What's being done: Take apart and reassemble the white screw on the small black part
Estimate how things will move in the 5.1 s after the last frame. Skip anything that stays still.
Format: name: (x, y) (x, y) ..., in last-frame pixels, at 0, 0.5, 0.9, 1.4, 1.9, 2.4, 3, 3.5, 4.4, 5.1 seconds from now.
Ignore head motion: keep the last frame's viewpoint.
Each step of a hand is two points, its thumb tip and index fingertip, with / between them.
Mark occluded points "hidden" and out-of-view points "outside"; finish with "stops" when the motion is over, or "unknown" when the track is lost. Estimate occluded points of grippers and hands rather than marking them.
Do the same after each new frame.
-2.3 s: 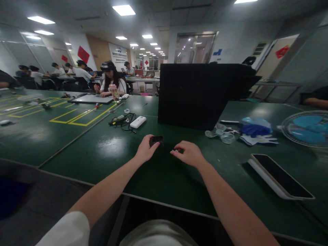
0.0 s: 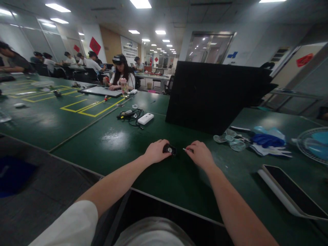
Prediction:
small black plastic housing: (170, 150) (170, 150) (169, 149) (167, 148) (167, 149) (168, 149) (168, 151) (142, 138) (148, 133) (185, 145)
white plastic screw shaft: (186, 150) (182, 149) (180, 148) (177, 150) (175, 152) (176, 152) (177, 152) (149, 138) hidden (187, 157)
left hand: (170, 153)/(169, 145) (170, 154)/(170, 145) (170, 154)/(169, 145) (170, 153)/(168, 145) (172, 155)/(169, 147) (172, 155)/(170, 146) (172, 155)/(170, 147) (144, 141)/(142, 134) (150, 134)/(146, 130) (186, 146)/(183, 139)
right hand: (186, 151)/(187, 151) (189, 156)/(192, 156) (183, 145)/(181, 142) (179, 149)/(176, 147) (178, 150)/(175, 149) (177, 151)/(175, 148) (223, 141)/(201, 137) (219, 140)/(198, 137) (219, 139)/(199, 138) (207, 137)/(198, 141)

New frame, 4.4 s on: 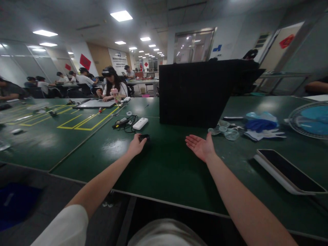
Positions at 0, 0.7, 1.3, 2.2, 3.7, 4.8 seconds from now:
small black plastic housing: (143, 137) (180, 143) (165, 147) (166, 148) (161, 149) (145, 138)
white plastic screw shaft: hidden (183, 154) (183, 155) (182, 155) (168, 149) hidden
left hand: (145, 138)/(142, 134) (180, 144)/(177, 138) (166, 152)/(166, 143) (166, 151)/(166, 143) (164, 154)/(162, 145) (147, 140)/(144, 134)
right hand: (211, 132)/(192, 134) (198, 132)/(191, 137) (174, 148)/(173, 147) (186, 158)/(187, 158) (215, 133)/(194, 133) (212, 133)/(195, 134)

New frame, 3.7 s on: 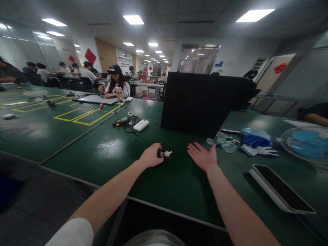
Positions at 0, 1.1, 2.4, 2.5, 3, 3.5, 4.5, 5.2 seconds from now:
small black plastic housing: (161, 153) (145, 140) (163, 154) stops
white plastic screw shaft: (168, 154) hidden (182, 167) (182, 167) (181, 165) (180, 163) (169, 156) (170, 156)
small white round gear: (162, 154) hidden (178, 156) (177, 153) (169, 155) (165, 156) stops
left hand: (163, 158)/(162, 149) (147, 142)/(144, 136) (165, 158)/(165, 147) (165, 158)/(166, 147) (166, 161)/(168, 152) (164, 159)/(166, 151) stops
right hand: (214, 144)/(194, 141) (211, 143)/(194, 142) (178, 155)/(176, 153) (177, 154)/(175, 151) (170, 156)/(168, 156) (181, 165)/(179, 163) (172, 155)/(171, 157) (171, 156)/(171, 157)

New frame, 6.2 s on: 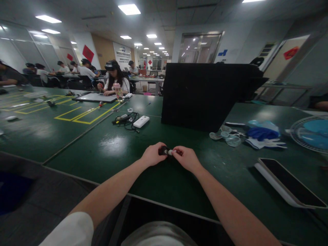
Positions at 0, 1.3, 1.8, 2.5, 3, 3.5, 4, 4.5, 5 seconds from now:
small black plastic housing: (163, 151) (163, 151) (161, 150) (123, 141) (116, 128) (143, 135) (181, 146) (161, 144) (166, 151)
white plastic screw shaft: (171, 152) (171, 152) (169, 151) (128, 139) (166, 159) stops
small white round gear: (166, 152) (166, 152) (164, 150) (145, 147) (133, 146) (140, 149) (178, 165) (178, 163) (171, 152)
left hand: (166, 157)/(166, 147) (165, 156)/(166, 147) (163, 155)/(163, 146) (120, 142)/(125, 135) (119, 129)/(114, 126) (149, 137)/(146, 131) (183, 147)/(179, 141) (162, 149)/(161, 139) (169, 157)/(171, 146)
right hand: (172, 153)/(172, 153) (173, 152)/(172, 153) (173, 150)/(173, 147) (194, 138)/(191, 146) (201, 137)/(195, 144) (203, 136)/(196, 143) (188, 144)/(190, 149) (177, 165)/(176, 162) (174, 151)/(171, 151)

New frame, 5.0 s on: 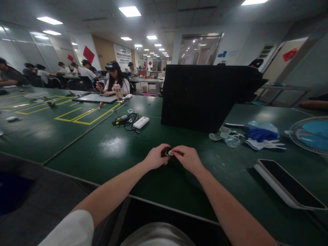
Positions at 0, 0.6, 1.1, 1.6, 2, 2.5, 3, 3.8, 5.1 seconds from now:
small black plastic housing: (166, 152) (164, 147) (160, 145) (162, 147) (164, 150) (164, 152) (165, 152) (165, 152) (142, 139)
white plastic screw shaft: (166, 163) (166, 163) (166, 163) (166, 156) (173, 149) (171, 154) (172, 153) (172, 153) (147, 139)
small white round gear: (171, 153) (166, 147) (161, 144) (164, 147) (167, 151) (167, 152) (167, 152) (167, 152) hidden
left hand: (169, 158)/(170, 147) (166, 151)/(165, 142) (162, 147)/(159, 139) unknown
right hand: (174, 152)/(171, 152) (176, 150)/(175, 148) (168, 161)/(169, 158) (170, 156)/(169, 157) (177, 148)/(177, 149) (173, 153)/(174, 155) (207, 138)/(194, 140) stops

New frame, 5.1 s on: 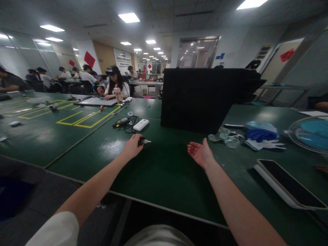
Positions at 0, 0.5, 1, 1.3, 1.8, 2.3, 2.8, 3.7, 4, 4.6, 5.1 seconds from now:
small black plastic housing: (141, 141) (125, 141) (129, 132) (143, 136) (187, 154) (155, 144) (159, 148) (163, 152) stops
white plastic screw shaft: (147, 141) (131, 141) (132, 142) (140, 144) (156, 149) (177, 155) (181, 154) (190, 154) (190, 154) (181, 150) (169, 153)
small white round gear: hidden (137, 145) (137, 145) (145, 148) (160, 153) (174, 158) (172, 156) (166, 153) stops
left hand: (142, 145)/(143, 136) (124, 143)/(129, 137) (132, 132)/(127, 129) (144, 136)/(140, 132) (188, 157)/(184, 149) (157, 146)/(154, 138) (159, 152)/(159, 143) (165, 157)/(166, 148) stops
right hand: (205, 139)/(192, 142) (205, 139)/(193, 142) (206, 139)/(193, 142) (207, 139)/(193, 142) (214, 141)/(197, 141) (174, 158)/(176, 156) (172, 158)/(170, 157) (168, 156)/(164, 156) (186, 147)/(183, 141) (181, 144)/(180, 144) (172, 152)/(171, 153)

